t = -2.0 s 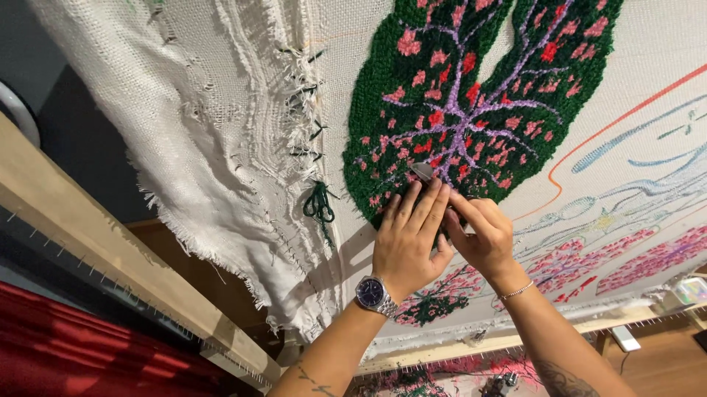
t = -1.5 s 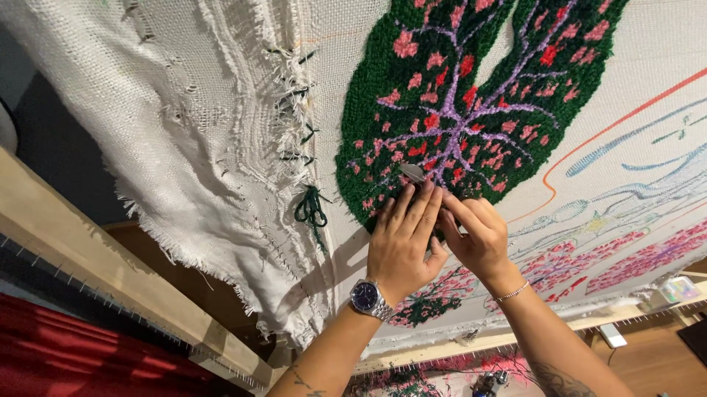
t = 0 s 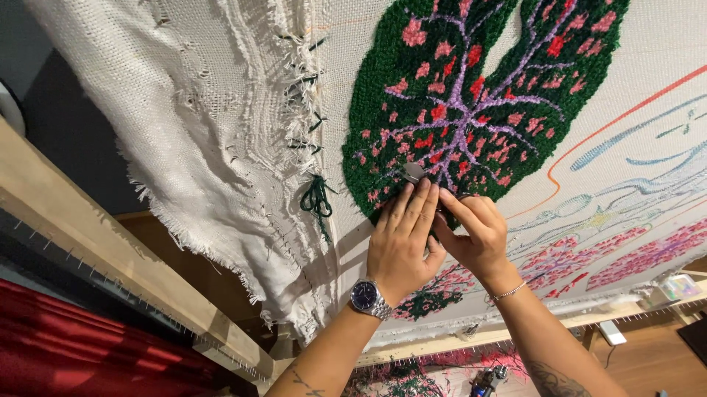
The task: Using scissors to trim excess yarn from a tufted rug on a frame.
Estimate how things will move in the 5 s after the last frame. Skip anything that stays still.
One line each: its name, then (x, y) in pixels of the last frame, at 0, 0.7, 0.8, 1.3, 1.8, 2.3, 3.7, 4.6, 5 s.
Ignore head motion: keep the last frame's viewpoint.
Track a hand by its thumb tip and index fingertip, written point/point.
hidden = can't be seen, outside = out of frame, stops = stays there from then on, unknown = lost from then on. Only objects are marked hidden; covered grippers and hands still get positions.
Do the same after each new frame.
metal duckbill scissors: (429, 183) (425, 182) (426, 183) (420, 182) (413, 179) (409, 178) (410, 181) stops
left hand: (432, 237)/(432, 187) (428, 237)/(427, 186) (429, 239)/(427, 187) (426, 238)/(422, 185) (423, 237)/(417, 183) (418, 237)/(412, 184) (414, 241)/(406, 188) stops
right hand: (439, 212)/(442, 190) (437, 209)/(436, 189) (436, 209)/(438, 189) (433, 210)/(433, 186) (428, 205)/(427, 183) (424, 205)/(423, 184) (431, 205)/(425, 184) (432, 205)/(425, 183) (437, 202)/(428, 182)

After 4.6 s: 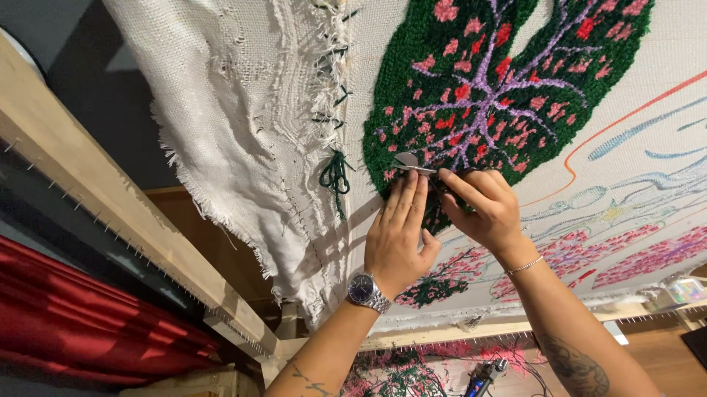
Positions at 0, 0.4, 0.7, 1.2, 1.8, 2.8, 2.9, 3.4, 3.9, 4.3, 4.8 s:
metal duckbill scissors: (426, 170) (427, 171) (420, 167) (418, 167) (416, 171) (411, 169) (405, 168) (401, 165) (406, 163) (409, 164) (407, 158)
left hand: (425, 230)/(419, 177) (427, 232)/(422, 178) (424, 230)/(417, 175) (422, 230)/(415, 176) (423, 233)/(415, 179) (419, 232)/(410, 179) (417, 231)/(405, 176) (416, 228)/(403, 173) (418, 229)/(407, 172) (423, 230)/(414, 173) (422, 224)/(412, 166)
right hand: (447, 194)/(443, 171) (453, 192)/(446, 169) (451, 186)/(439, 168) (453, 188)/(437, 167) (450, 189)/(436, 167) (443, 185)/(426, 164) (438, 183)/(422, 164) (435, 184)/(419, 164) (441, 186)/(426, 163) (446, 186)/(430, 164) (439, 179)/(427, 157)

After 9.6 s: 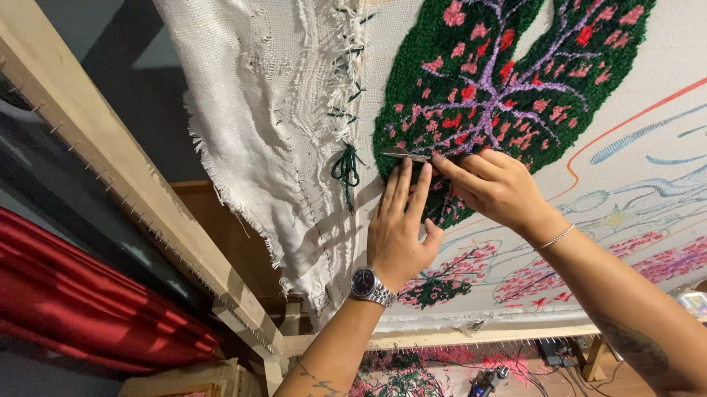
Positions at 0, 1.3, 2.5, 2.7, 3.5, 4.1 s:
metal duckbill scissors: (419, 157) (432, 151) (430, 147) (419, 144) (421, 150) (418, 145)
left hand: (427, 221)/(424, 163) (437, 223)/(440, 166) (388, 163)/(375, 135) (382, 162)/(367, 129) stops
right hand: (454, 185)/(436, 157) (458, 176)/(449, 149) (458, 168)/(446, 143) (454, 164)/(435, 140) (447, 170)/(437, 144) (454, 168)/(433, 147)

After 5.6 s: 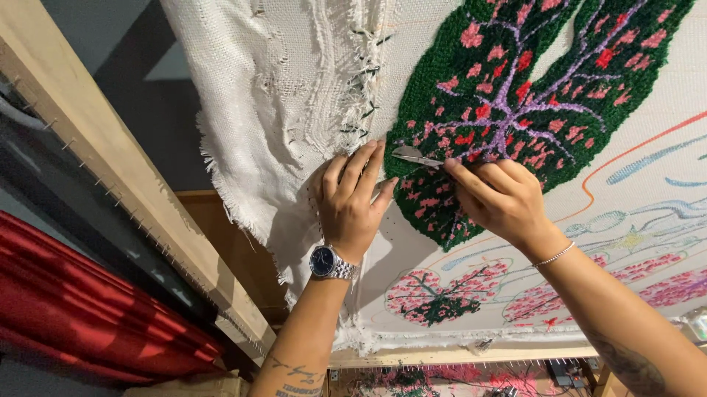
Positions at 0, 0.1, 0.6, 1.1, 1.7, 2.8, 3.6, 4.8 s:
metal duckbill scissors: (430, 162) (428, 162) (459, 162) (449, 156) (450, 155) (466, 197) (467, 172) (452, 156)
left hand: (392, 178)/(382, 146) (392, 179)/(382, 146) (393, 180)/(382, 146) (391, 182)/(382, 146) (392, 180)/(382, 145) (398, 181)/(391, 154) (428, 165)/(420, 132) (410, 168)/(409, 121)
right hand: (462, 183)/(447, 161) (453, 185)/(443, 161) (481, 186)/(476, 160) (479, 179)/(463, 157) (473, 179)/(466, 155) (481, 226)/(484, 196) (483, 202)/(485, 177) (491, 179)/(468, 157)

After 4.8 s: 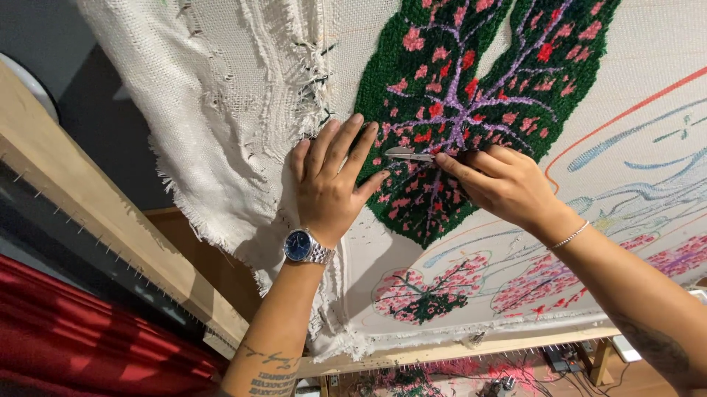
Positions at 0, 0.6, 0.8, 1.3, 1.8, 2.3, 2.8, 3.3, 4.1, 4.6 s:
metal duckbill scissors: (423, 157) (424, 159) (418, 159) (423, 166) (419, 166) (415, 167) (413, 169) (420, 175) stops
left hand: (383, 172)/(374, 126) (384, 174)/(374, 128) (384, 173)/(375, 128) (385, 175)/(376, 128) (385, 173)/(378, 127) (386, 173)/(378, 128) (387, 174)/(378, 128) (388, 174)/(378, 129) (392, 186)/(377, 129) (377, 186)/(365, 173)
right hand: (464, 176)/(437, 157) (460, 178)/(440, 157) (449, 181)/(432, 156) (452, 186)/(439, 163) (446, 192)/(431, 168) (438, 194)/(427, 170) (441, 196)/(427, 173) (449, 200)/(436, 177) (449, 199)/(436, 173) (453, 194)/(437, 173)

